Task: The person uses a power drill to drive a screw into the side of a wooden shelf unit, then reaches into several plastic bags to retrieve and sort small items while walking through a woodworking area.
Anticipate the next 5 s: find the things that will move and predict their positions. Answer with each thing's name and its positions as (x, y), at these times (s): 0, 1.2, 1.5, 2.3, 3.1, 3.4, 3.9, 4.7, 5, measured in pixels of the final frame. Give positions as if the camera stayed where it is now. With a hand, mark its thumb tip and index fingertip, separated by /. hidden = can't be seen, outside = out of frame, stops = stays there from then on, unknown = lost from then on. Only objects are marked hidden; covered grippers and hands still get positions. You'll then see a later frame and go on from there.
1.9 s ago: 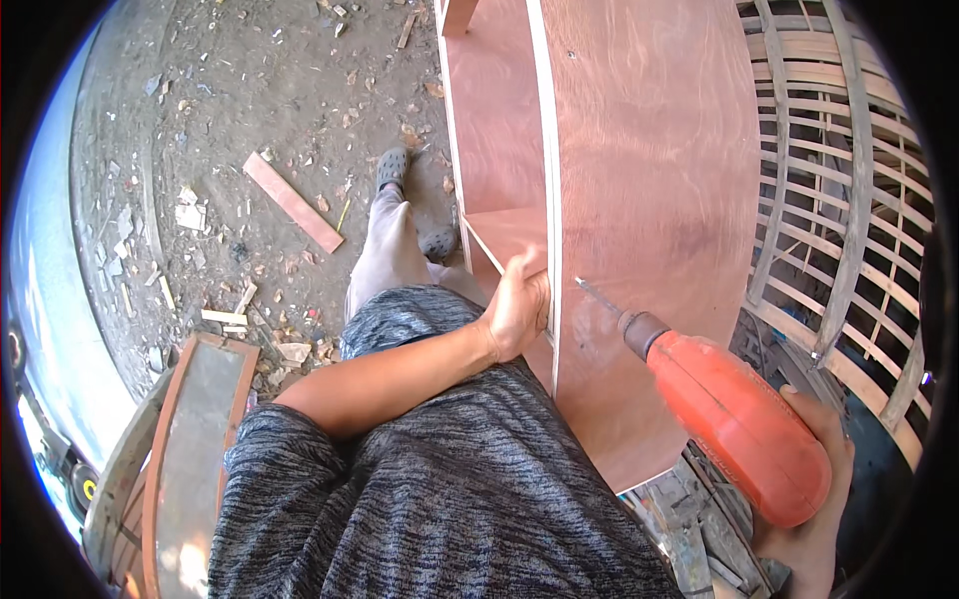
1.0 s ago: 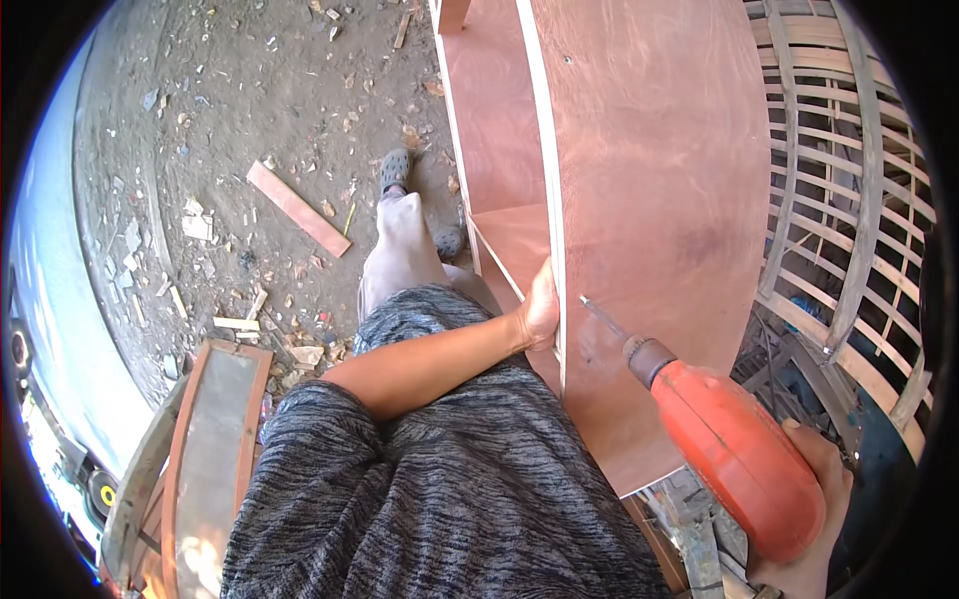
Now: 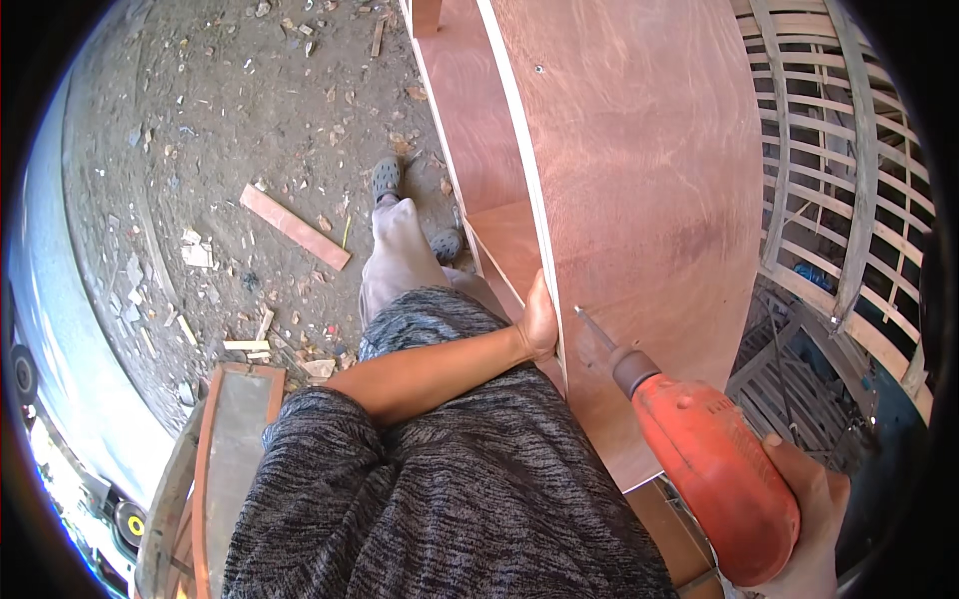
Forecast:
orange power drill: (713, 469) (726, 448) (720, 445) (723, 444) (715, 438) stops
right hand: (718, 549)/(770, 442) (735, 515)/(756, 434) (739, 511)/(753, 432) (735, 504)/(738, 434) (742, 507)/(741, 431) (743, 507)/(747, 426) (746, 498)/(756, 423) (749, 487)/(772, 416) (753, 475)/(783, 403)

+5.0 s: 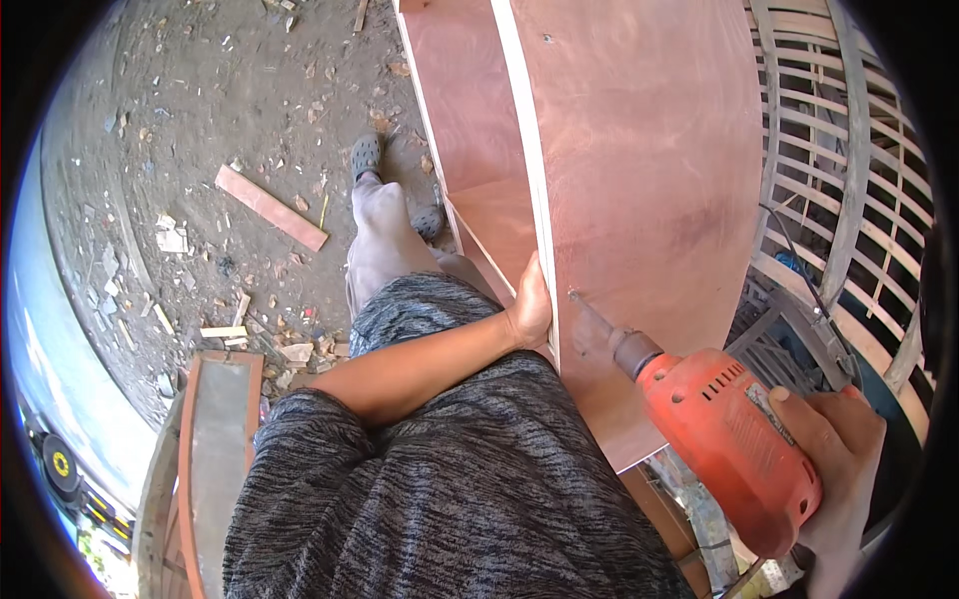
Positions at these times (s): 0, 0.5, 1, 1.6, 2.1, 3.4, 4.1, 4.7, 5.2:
orange power drill: (725, 442) (825, 419) (755, 348) (679, 319) (654, 329) (662, 332) stops
left hand: (546, 239)/(589, 240) (550, 238)/(591, 244) (582, 324)/(578, 284) (563, 291)/(569, 259) (566, 305)/(588, 280) (566, 343)/(583, 323) (543, 223)/(594, 228) (530, 237)/(560, 241) (537, 243)/(565, 250)
right hand: (760, 472)/(792, 402) (846, 467)/(880, 412) (740, 397)/(785, 386) (659, 355)/(699, 342) (641, 381)/(699, 340) (560, 329)/(615, 259) (567, 364)/(589, 323) (543, 367)/(571, 325) (555, 363)/(575, 328)

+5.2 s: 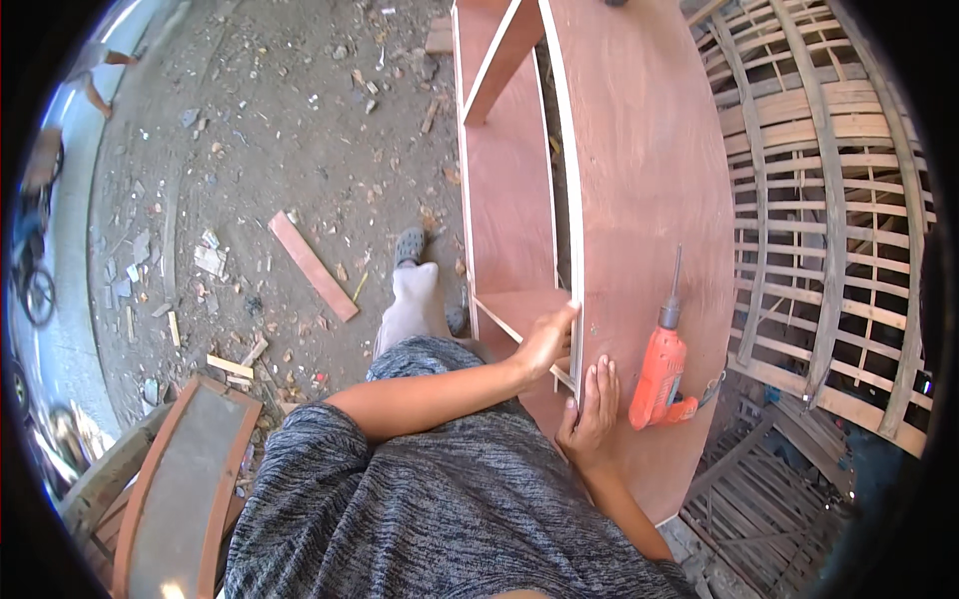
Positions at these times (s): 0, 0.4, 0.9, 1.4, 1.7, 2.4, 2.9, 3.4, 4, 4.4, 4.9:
left hand: (570, 303)/(587, 317) (613, 265)/(562, 231) (586, 69)/(545, 45) outside (565, 18)/(530, 4) (563, 101)/(549, 81) outside outside outside outside outside
right hand: (577, 400)/(595, 367) (573, 400)/(592, 369) (559, 388)/(581, 357) (510, 284)/(544, 257) (490, 244)/(523, 215) (473, 293)/(515, 286) outside outside outside outside outside

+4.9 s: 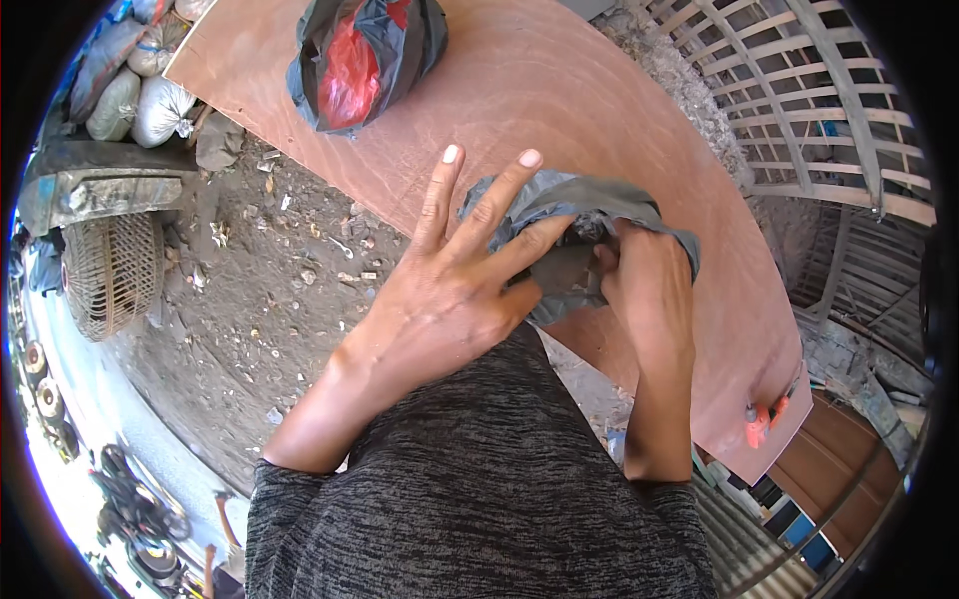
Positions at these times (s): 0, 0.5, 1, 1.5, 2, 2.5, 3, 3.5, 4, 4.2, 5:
gray plastic bag of fasteners: (572, 240) (587, 242) (562, 245) (552, 246) (562, 247) (558, 245) (561, 244) (585, 274) (582, 267) (585, 272) (650, 208)
dark gray plastic bag with rolled rim: (367, 57) (367, 57) (367, 57) (367, 57) (367, 57) (367, 57) (367, 57) (367, 57) (367, 57) (367, 57) (358, 36)
red plastic bag: (349, 72) (349, 72) (349, 72) (349, 72) (349, 72) (349, 72) (349, 72) (349, 72) (349, 72) (349, 72) (342, 51)
left hand: (509, 301)/(509, 296) (526, 307)/(521, 303) (483, 334)/(505, 320) (473, 338)/(496, 323) (490, 336)/(509, 324) (488, 343)/(508, 325) (495, 342)/(513, 328) (494, 361)/(511, 346) (491, 362)/(513, 341) (496, 361)/(518, 338) (300, 53)/(258, 28)
right hand: (615, 252)/(618, 234) (628, 281)/(621, 268) (583, 254)/(577, 227) (571, 250)/(563, 224) (592, 235)/(584, 211) (574, 233)/(563, 212) (584, 233)/(575, 212) (620, 373)/(608, 361) (640, 345)/(672, 292) (623, 338)/(696, 260) (630, 238)/(641, 216)

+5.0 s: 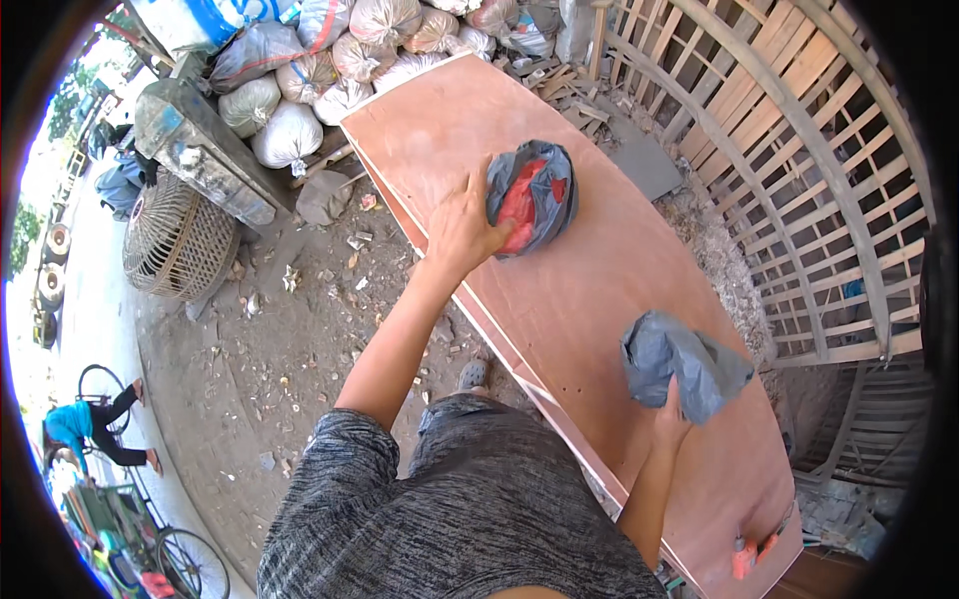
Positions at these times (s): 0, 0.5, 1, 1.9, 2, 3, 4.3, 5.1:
gray plastic bag of fasteners: (682, 367) (659, 206) (595, 248) (592, 296) (600, 304) (637, 367) stops
dark gray plastic bag with rolled rim: (532, 198) (515, 192) (509, 200) (509, 224) (510, 227) (509, 238) (507, 241) (511, 264)
red plastic bag: (521, 205) (509, 204) (507, 211) (511, 240) (511, 247) (509, 257) (516, 280) (696, 311)
left hand: (508, 199)/(489, 164) (484, 178)/(474, 171) (495, 207)/(464, 172) (481, 217)/(480, 210) (482, 220)/(484, 216) (486, 233)/(465, 206) (471, 237)/(474, 232) (482, 244)/(448, 207)
right hand: (663, 388)/(675, 372) (687, 196)/(676, 174) (592, 251)/(604, 216) (584, 322)/(585, 263) (596, 326)/(598, 266) (656, 352)/(671, 315) (537, 276)/(519, 263) (740, 257)/(708, 232)

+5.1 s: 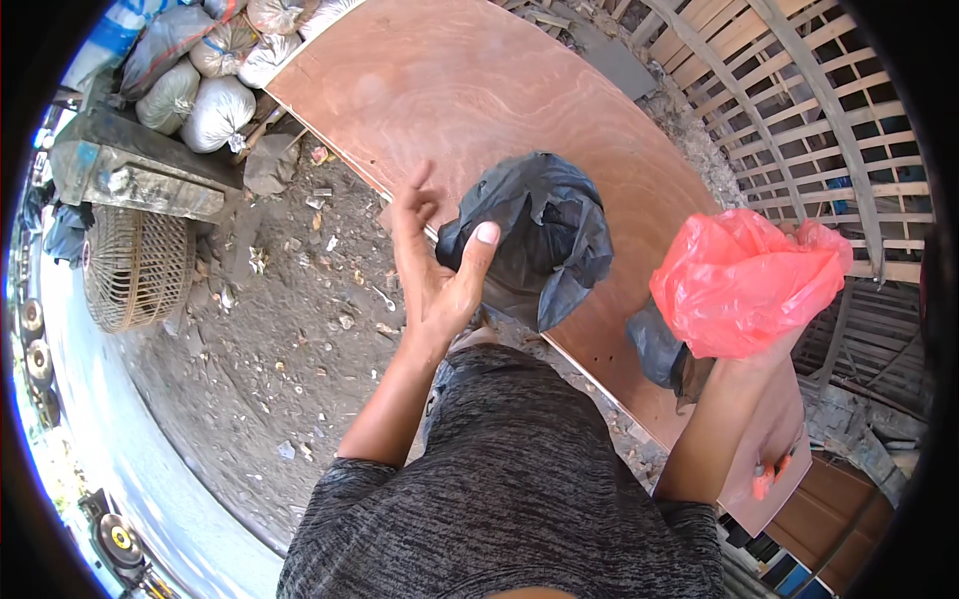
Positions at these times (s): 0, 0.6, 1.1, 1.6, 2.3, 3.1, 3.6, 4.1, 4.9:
gray plastic bag of fasteners: (662, 349) (662, 349) (662, 349) (662, 349) (683, 349) (588, 252) (627, 347) hidden hidden
dark gray plastic bag with rolled rim: (527, 240) (527, 240) (536, 237) (559, 260) (525, 249) (526, 263) (638, 416) (592, 514) (588, 575)
red plastic bag: (746, 285) (360, 317) (443, 290) (493, 300) (459, 321) (499, 336) (628, 471) (560, 532) (593, 583)
left hand: (491, 229)/(431, 179) (317, 294)/(325, 251) (462, 245)/(435, 222) (522, 251)/(510, 236) (460, 248)/(461, 233) (506, 264)/(507, 253) (658, 485)/(670, 451) (579, 532)/(579, 529) (616, 581)/(616, 580)
right hand: (813, 250)/(776, 207) (412, 355)/(371, 308) (632, 296)/(613, 284) (654, 334)/(635, 319) (648, 388)/(726, 316) (581, 272)/(582, 237) (604, 319)/(615, 290) (547, 457)/(555, 448) (554, 591)/(558, 587)

